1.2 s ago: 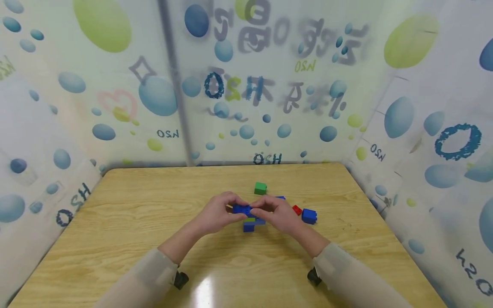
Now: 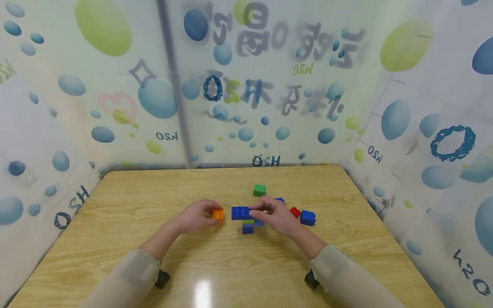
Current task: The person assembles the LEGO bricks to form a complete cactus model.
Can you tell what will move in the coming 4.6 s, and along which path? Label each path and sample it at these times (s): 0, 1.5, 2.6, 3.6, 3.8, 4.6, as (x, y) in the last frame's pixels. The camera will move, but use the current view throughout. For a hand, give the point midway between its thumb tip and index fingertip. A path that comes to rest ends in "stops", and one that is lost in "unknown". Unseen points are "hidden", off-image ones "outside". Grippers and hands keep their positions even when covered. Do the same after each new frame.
orange LEGO brick: (218, 215) (232, 205) stops
left hand: (215, 217) (231, 201) stops
right hand: (245, 213) (245, 212) (244, 212) (244, 211) (243, 209) (285, 210)

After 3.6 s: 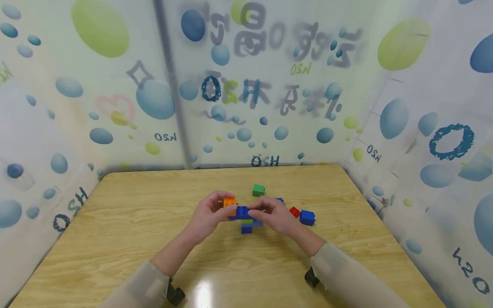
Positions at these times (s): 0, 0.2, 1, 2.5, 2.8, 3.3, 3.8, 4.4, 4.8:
red LEGO brick: (294, 212) (294, 212) (292, 211) (266, 212) (262, 215) stops
right hand: (243, 211) (242, 209) (284, 210) (259, 213) (254, 215) (252, 215) stops

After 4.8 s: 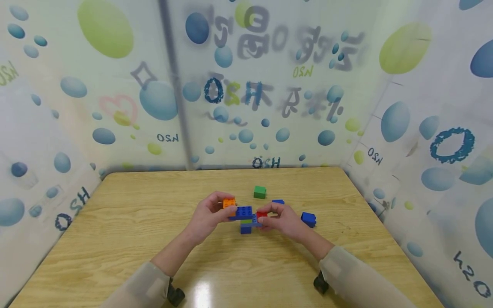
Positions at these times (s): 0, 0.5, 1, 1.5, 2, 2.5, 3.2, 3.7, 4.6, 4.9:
square blue LEGO brick: (309, 220) (309, 220) (309, 220) (309, 220) (309, 220) (307, 219) (308, 219) (305, 217) (291, 210) (286, 208)
right hand: (252, 217) (251, 217) (252, 217) (262, 209) (288, 205) (297, 213) (302, 222) (298, 218) (283, 210) (277, 209)

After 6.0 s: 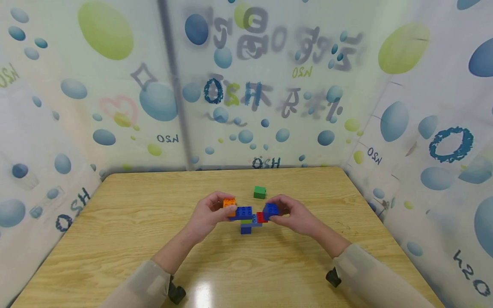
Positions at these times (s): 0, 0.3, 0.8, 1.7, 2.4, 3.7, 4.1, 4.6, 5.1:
right hand: (262, 212) (260, 212) (258, 209) (257, 209) (266, 213) (280, 205) (276, 204) stops

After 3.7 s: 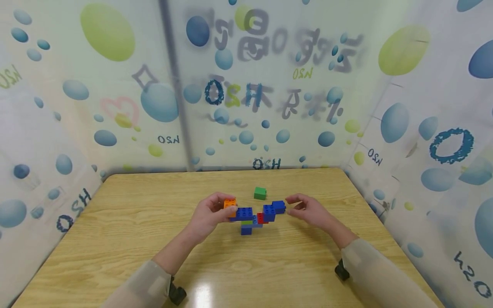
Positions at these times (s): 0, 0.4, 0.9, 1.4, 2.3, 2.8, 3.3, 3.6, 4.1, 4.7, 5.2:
square blue LEGO brick: (279, 207) (279, 206) (279, 206) (279, 206) (282, 193) (276, 188) (269, 190) (264, 193) (256, 200) (252, 203) (249, 204)
right hand: (280, 206) (276, 205) (274, 207) (275, 208) (277, 193) (271, 188) (262, 188) (256, 191) (248, 198) (243, 202) (240, 204)

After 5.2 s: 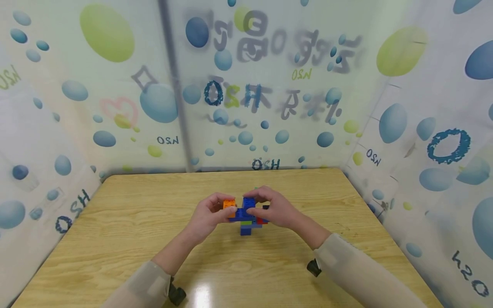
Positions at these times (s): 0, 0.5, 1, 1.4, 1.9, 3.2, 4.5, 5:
right hand: (239, 204) (239, 205) (238, 205) (237, 204) (237, 204) (241, 198) (255, 191) (255, 192)

